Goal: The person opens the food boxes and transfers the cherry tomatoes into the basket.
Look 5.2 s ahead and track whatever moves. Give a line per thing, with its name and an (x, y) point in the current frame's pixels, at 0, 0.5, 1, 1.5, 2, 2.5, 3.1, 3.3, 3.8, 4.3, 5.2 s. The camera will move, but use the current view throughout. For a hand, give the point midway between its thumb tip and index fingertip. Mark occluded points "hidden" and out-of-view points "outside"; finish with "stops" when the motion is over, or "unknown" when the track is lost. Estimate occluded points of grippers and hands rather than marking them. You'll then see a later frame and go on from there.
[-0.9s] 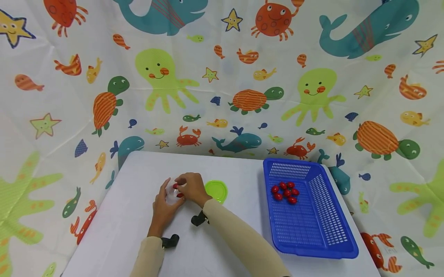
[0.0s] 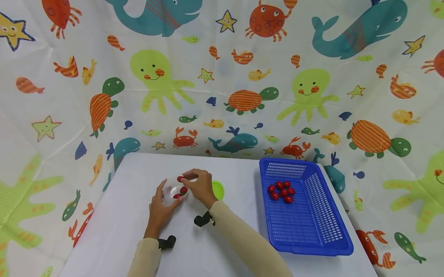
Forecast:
small red cherry tomato: (180, 178) (184, 172) (194, 169) (204, 165) (213, 163) (222, 162) (240, 163) (245, 163) (257, 165) (270, 168) (282, 174)
right hand: (177, 176) (183, 170) (193, 167) (204, 164) (213, 162) (223, 160) (241, 161) (246, 162) (258, 164) (273, 167) (285, 174)

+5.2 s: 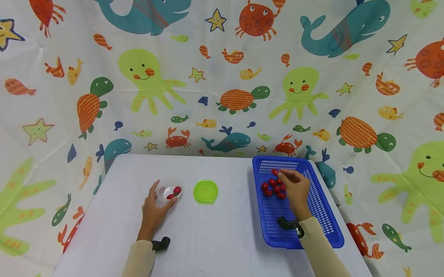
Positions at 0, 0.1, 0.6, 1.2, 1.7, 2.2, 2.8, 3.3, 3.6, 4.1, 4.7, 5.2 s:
small red cherry tomato: (275, 172) (275, 172) (283, 179) (287, 181) (287, 181) (287, 183) (289, 187) (288, 189) (288, 192) stops
right hand: (278, 171) (279, 172) (281, 176) (284, 179) (287, 179) (289, 181) (291, 186) (290, 189) (289, 191) (281, 177) (259, 171) (249, 172)

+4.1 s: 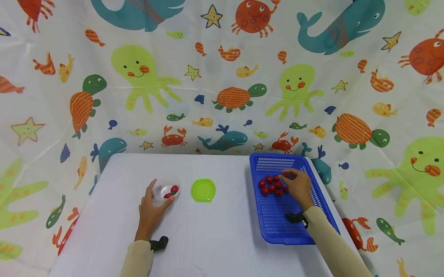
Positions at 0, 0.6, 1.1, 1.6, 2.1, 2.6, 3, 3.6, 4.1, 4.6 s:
right hand: (278, 174) (257, 168) (247, 169) (237, 170) (224, 170) (216, 172) (209, 174) (199, 176) (191, 178) (185, 179)

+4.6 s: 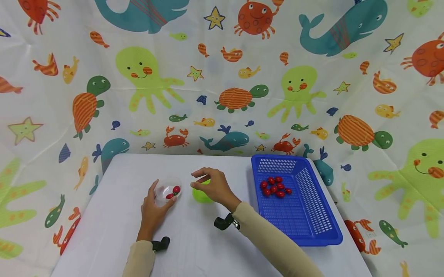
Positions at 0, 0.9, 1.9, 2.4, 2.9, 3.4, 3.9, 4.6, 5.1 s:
red cherry tomato: (170, 196) (170, 196) (170, 196) (170, 196) (168, 196) (165, 195) (163, 195) (162, 193) (161, 192)
right hand: (187, 180) (173, 181) (164, 185) (161, 190) (160, 193) (159, 192) (157, 195) (157, 191) (157, 191)

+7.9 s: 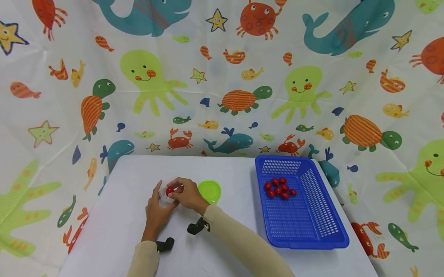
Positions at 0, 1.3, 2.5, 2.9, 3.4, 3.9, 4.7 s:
red cherry tomato: (169, 191) (190, 180) (208, 173) (213, 170) (223, 168) (234, 166) (250, 167)
right hand: (163, 191) (184, 180) (202, 172) (208, 169) (219, 167) (230, 165) (246, 166)

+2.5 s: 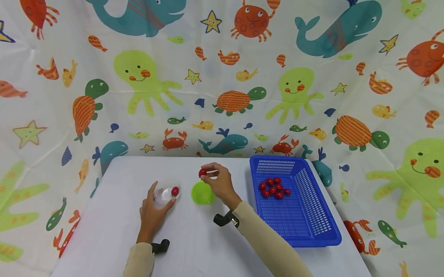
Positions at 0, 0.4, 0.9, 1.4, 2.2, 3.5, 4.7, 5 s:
red cherry tomato: (203, 173) (208, 170) (218, 168) (229, 166) (244, 167) (265, 170) (272, 184) (272, 187)
right hand: (197, 172) (203, 170) (213, 168) (225, 165) (240, 167) (261, 169) (267, 185) (269, 188)

